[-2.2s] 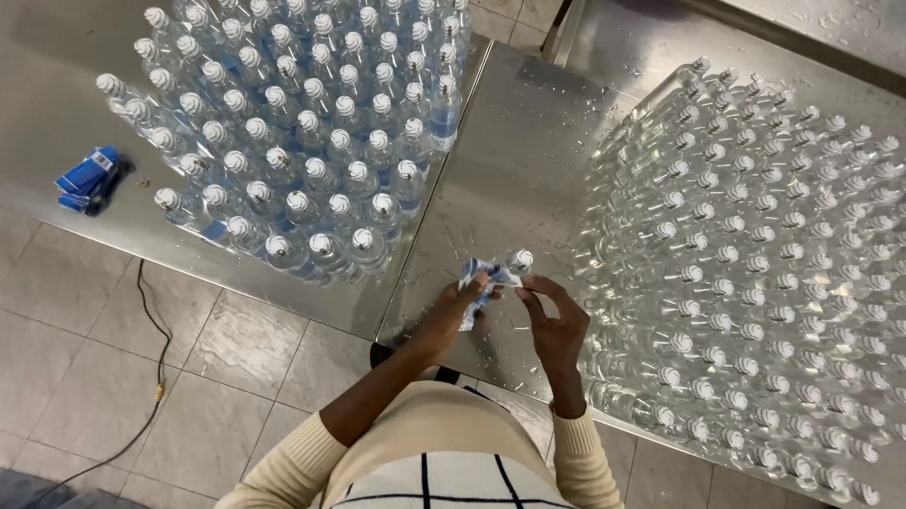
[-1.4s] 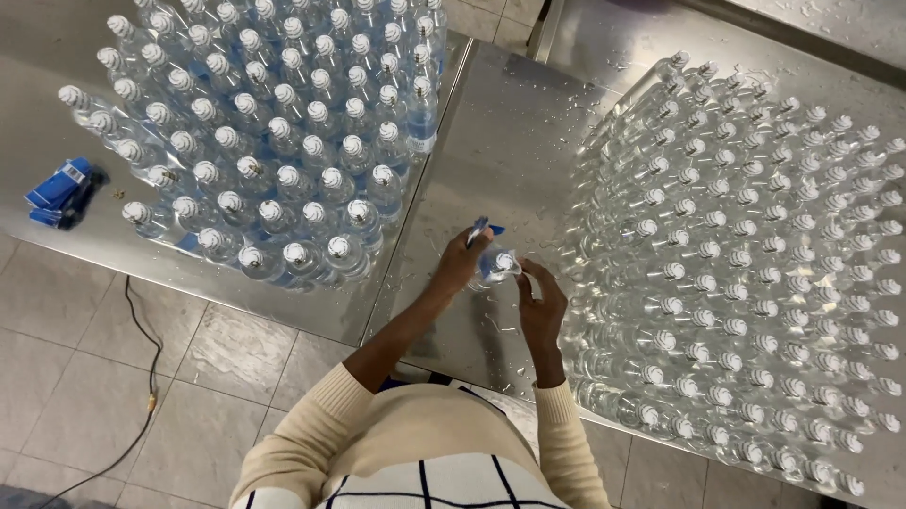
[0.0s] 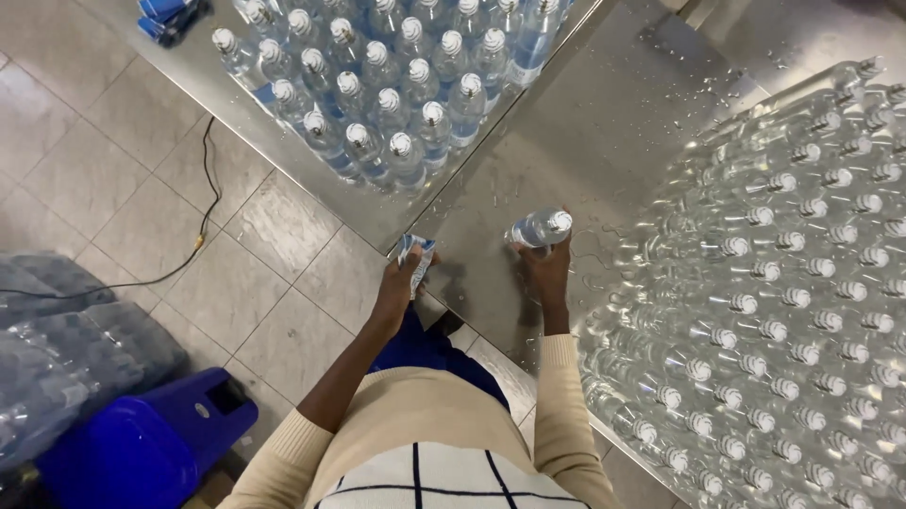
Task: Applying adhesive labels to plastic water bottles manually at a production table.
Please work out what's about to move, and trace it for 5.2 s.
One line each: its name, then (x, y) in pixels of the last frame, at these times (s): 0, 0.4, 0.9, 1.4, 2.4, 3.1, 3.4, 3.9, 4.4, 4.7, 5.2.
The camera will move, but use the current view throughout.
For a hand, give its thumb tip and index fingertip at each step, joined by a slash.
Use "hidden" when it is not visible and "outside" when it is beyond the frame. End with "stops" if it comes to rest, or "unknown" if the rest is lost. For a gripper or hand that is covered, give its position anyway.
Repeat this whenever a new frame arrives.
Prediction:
stack of blue and white labels: (416, 260) (405, 259) (394, 232) (405, 234) (422, 273) (445, 256) (451, 241) (396, 243) (456, 244) (465, 254) (493, 262)
clear water bottle with white cap: (539, 229) (538, 230) (532, 223) (530, 217) outside outside stops
clear water bottle with white cap: hidden hidden hidden hidden hidden hidden hidden (624, 238) (576, 216) stops
blue and white bottle label: (534, 229) (528, 230) (523, 225) (519, 221) outside (579, 4) stops
left hand: (418, 247)/(437, 255) (406, 244)/(427, 249) (394, 217)/(416, 231) (405, 220)/(422, 235) (417, 250)/(443, 254) (443, 232)/(465, 242) (454, 217)/(475, 234) (400, 217)/(425, 235) (467, 219)/(487, 249) (477, 228)/(492, 260) (508, 243)/(514, 271)
right hand: (509, 244)/(563, 207) (509, 244)/(541, 216) (495, 230)/(535, 195) (510, 231)/(555, 204) outside (677, 107)/(717, 88) (718, 240)/(757, 221) (657, 218)/(670, 217) (583, 200)/(603, 198) (573, 213)/(607, 215) (517, 255)/(529, 240)

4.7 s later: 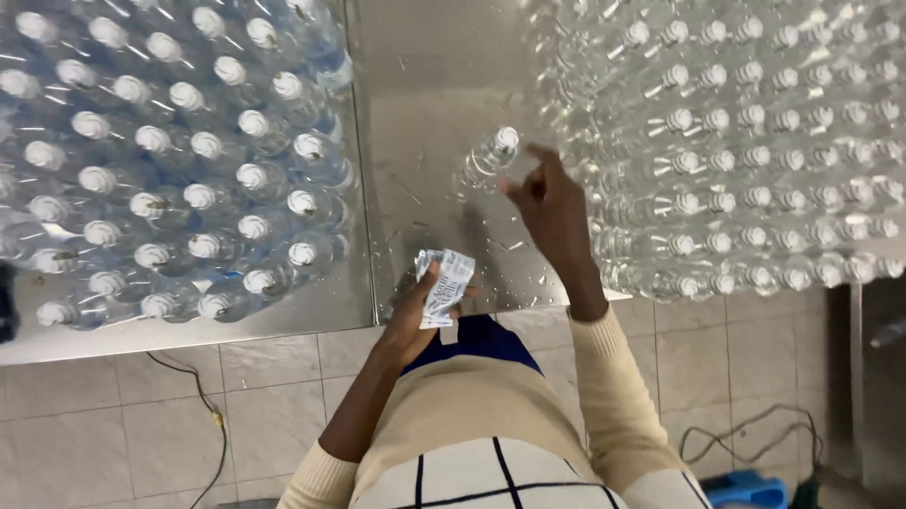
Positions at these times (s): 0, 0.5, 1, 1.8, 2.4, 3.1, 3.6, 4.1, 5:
stack of blue and white labels: (444, 286) (471, 270) (469, 182) (436, 155) (455, 129) (407, 235) (390, 269) (380, 268) (361, 286)
clear water bottle with white cap: (490, 158) (490, 158) (490, 158) (490, 158) (498, 156) (488, 155) (483, 153) (484, 155) (468, 156)
blue and white bottle label: hidden (484, 263) (515, 196) (507, 151) (505, 151) (484, 157) (477, 158) (472, 161) (457, 164)
left hand: (435, 259)/(468, 267) (470, 248)/(492, 258) (498, 174)/(498, 188) (458, 142)/(455, 128) (474, 121)/(468, 112) (421, 223)/(419, 217) (398, 260)/(399, 253) (388, 260)/(392, 247) (368, 279)/(378, 261)
right hand: (500, 182)/(525, 153) (487, 254)/(484, 233) (535, 174)/(538, 161) (527, 147)/(529, 120) (501, 169)/(526, 87) (475, 184)/(491, 126) (472, 186)/(476, 142) (464, 182)/(466, 142) (477, 177)/(539, 110)

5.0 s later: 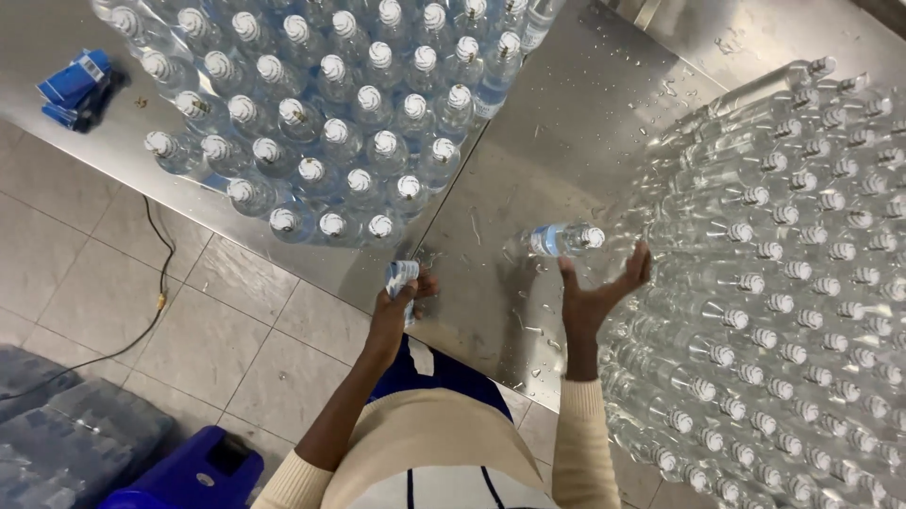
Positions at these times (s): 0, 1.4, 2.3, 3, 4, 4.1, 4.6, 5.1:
stack of blue and white labels: (402, 283) (399, 313) (421, 302) (488, 331) (503, 345) (505, 345) (498, 357) (522, 292)
clear water bottle with white cap: (558, 240) (563, 174) (541, 43) stops
clear water bottle with white cap: hidden hidden hidden (591, 268) (560, 277) stops
blue and white bottle label: (545, 240) (555, 178) (532, 61) stops
blue and white bottle label: hidden hidden hidden hidden hidden hidden (519, 341) (544, 301)
left hand: (413, 281)/(427, 272) (413, 307)/(418, 294) (436, 297)/(442, 287) (493, 305)/(519, 320) (512, 320)/(536, 337) (513, 323)/(534, 340) (513, 328)/(533, 344) (531, 292)/(537, 284)
right hand: (554, 261)/(639, 245) (578, 168)/(589, 148) (715, 220)/(734, 211) (598, 260)/(607, 251) (565, 330)/(569, 322) (529, 343)/(541, 319) (524, 336)/(536, 318) (573, 313)/(580, 304)

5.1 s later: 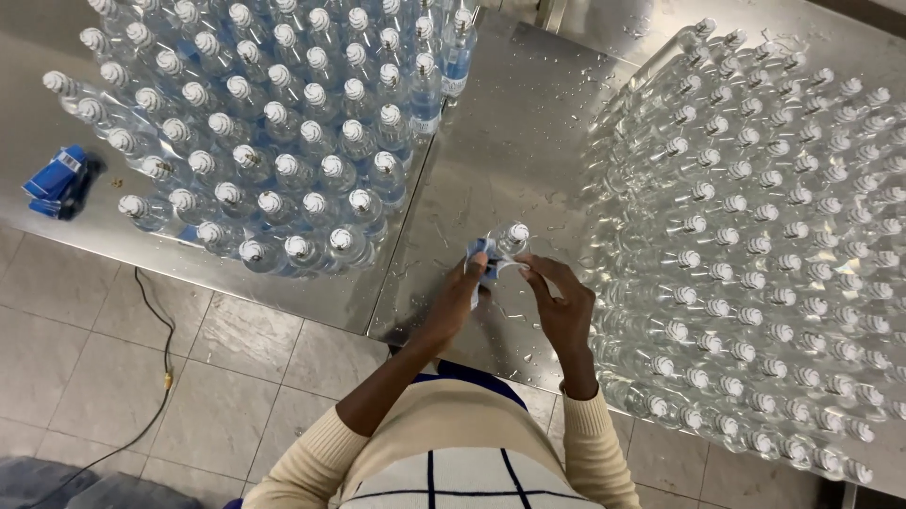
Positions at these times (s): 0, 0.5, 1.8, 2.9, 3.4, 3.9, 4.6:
stack of blue and white labels: (477, 264) (511, 217) (398, 282) (374, 298) (370, 307) (423, 300) (463, 306)
clear water bottle with white cap: (505, 243) (505, 243) (497, 241) (478, 190) (423, 126) stops
clear water bottle with white cap: hidden hidden hidden hidden hidden (636, 162) (497, 240)
blue and white bottle label: (494, 264) (516, 238) (490, 244) (474, 197) (422, 141) stops
left hand: (480, 259)/(492, 257) (514, 214)/(513, 207) (394, 276)/(411, 281) (364, 288)/(394, 294) (361, 297)/(384, 297) (414, 281)/(440, 286) (462, 277)/(490, 292)
right hand: (520, 268)/(523, 258) (538, 244)/(537, 228) (477, 261)/(510, 208) (461, 201)/(491, 167) (430, 147)/(458, 107) (643, 147)/(663, 148) (505, 260)/(520, 233)

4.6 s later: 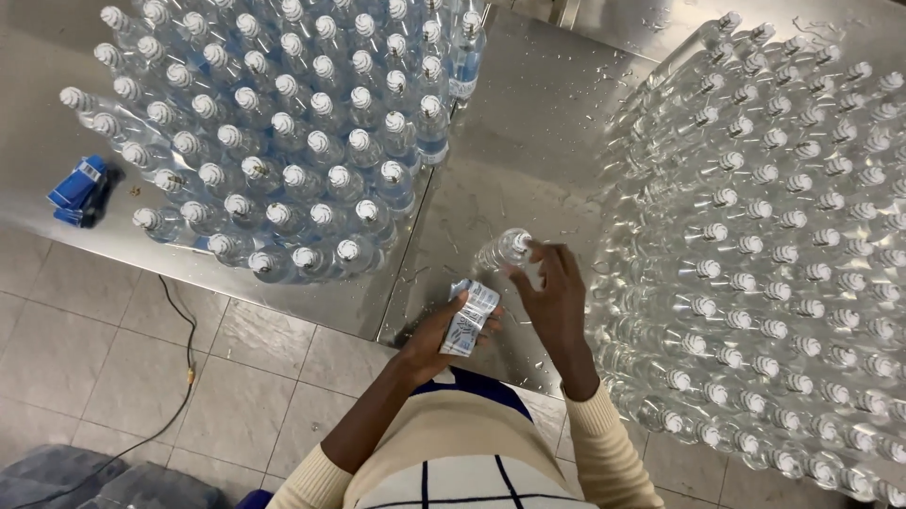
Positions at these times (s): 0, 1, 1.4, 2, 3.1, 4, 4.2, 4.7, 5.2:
stack of blue and white labels: (469, 317) (516, 231) (485, 212) (501, 211) (387, 301) (388, 302) (388, 304) (372, 323) (385, 308)
clear water bottle with white cap: (504, 250) (521, 253) (521, 253) (518, 245) (497, 251) (496, 248) (497, 247) (512, 152) (468, 80)
blue and white bottle label: hidden (526, 253) (514, 250) (512, 246) (492, 254) (489, 251) (490, 249) (505, 161) (464, 97)
left hand: (468, 289)/(497, 302) (516, 236)/(517, 219) (486, 213)/(495, 218) (502, 209)/(509, 218) (380, 295)/(406, 300) (383, 293)/(404, 294) (380, 292)/(404, 294) (367, 311)/(390, 311) (379, 290)/(399, 293)
right hand: (512, 270)/(527, 243) (549, 254)/(552, 249) (527, 259)/(537, 246) (512, 267)/(555, 209) (477, 271)/(506, 221) (470, 261)/(497, 223) (474, 271)/(515, 229) (492, 173)/(516, 146) (465, 118)/(488, 81)

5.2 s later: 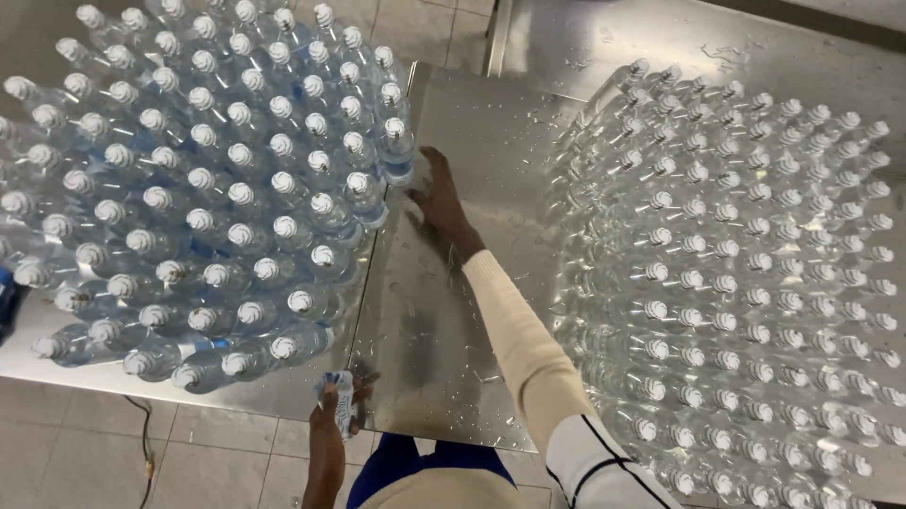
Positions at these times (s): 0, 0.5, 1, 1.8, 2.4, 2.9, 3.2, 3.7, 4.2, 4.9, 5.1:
stack of blue and white labels: (340, 402) (376, 398) (425, 408) (446, 411) (462, 311) (460, 287) (437, 304) (415, 319) (374, 379) (364, 387) (358, 387)
clear water bottle with white cap: hidden (595, 192) (478, 318) stops
blue and white bottle label: hidden hidden hidden (461, 391) (486, 336) (476, 325) (473, 330) (467, 335) (457, 330) stops
left hand: (330, 385)/(355, 379) (369, 383)/(398, 376) (416, 382)/(451, 387) (440, 383)/(470, 376) (465, 316)/(476, 307) (469, 291)/(472, 286) (444, 294)/(450, 287) (416, 309)/(434, 306) (370, 366)/(392, 366) (363, 379)/(381, 375) (359, 380)/(379, 377)
right hand: (403, 188)/(421, 148) (603, 176)/(618, 169) (477, 325)/(492, 308) (480, 382)/(483, 369) (514, 351)/(514, 344) (506, 342)/(500, 335) (486, 351)/(499, 328) (463, 357)/(500, 286) (446, 347)/(479, 291) (434, 351)/(461, 299) (442, 342)/(474, 293)

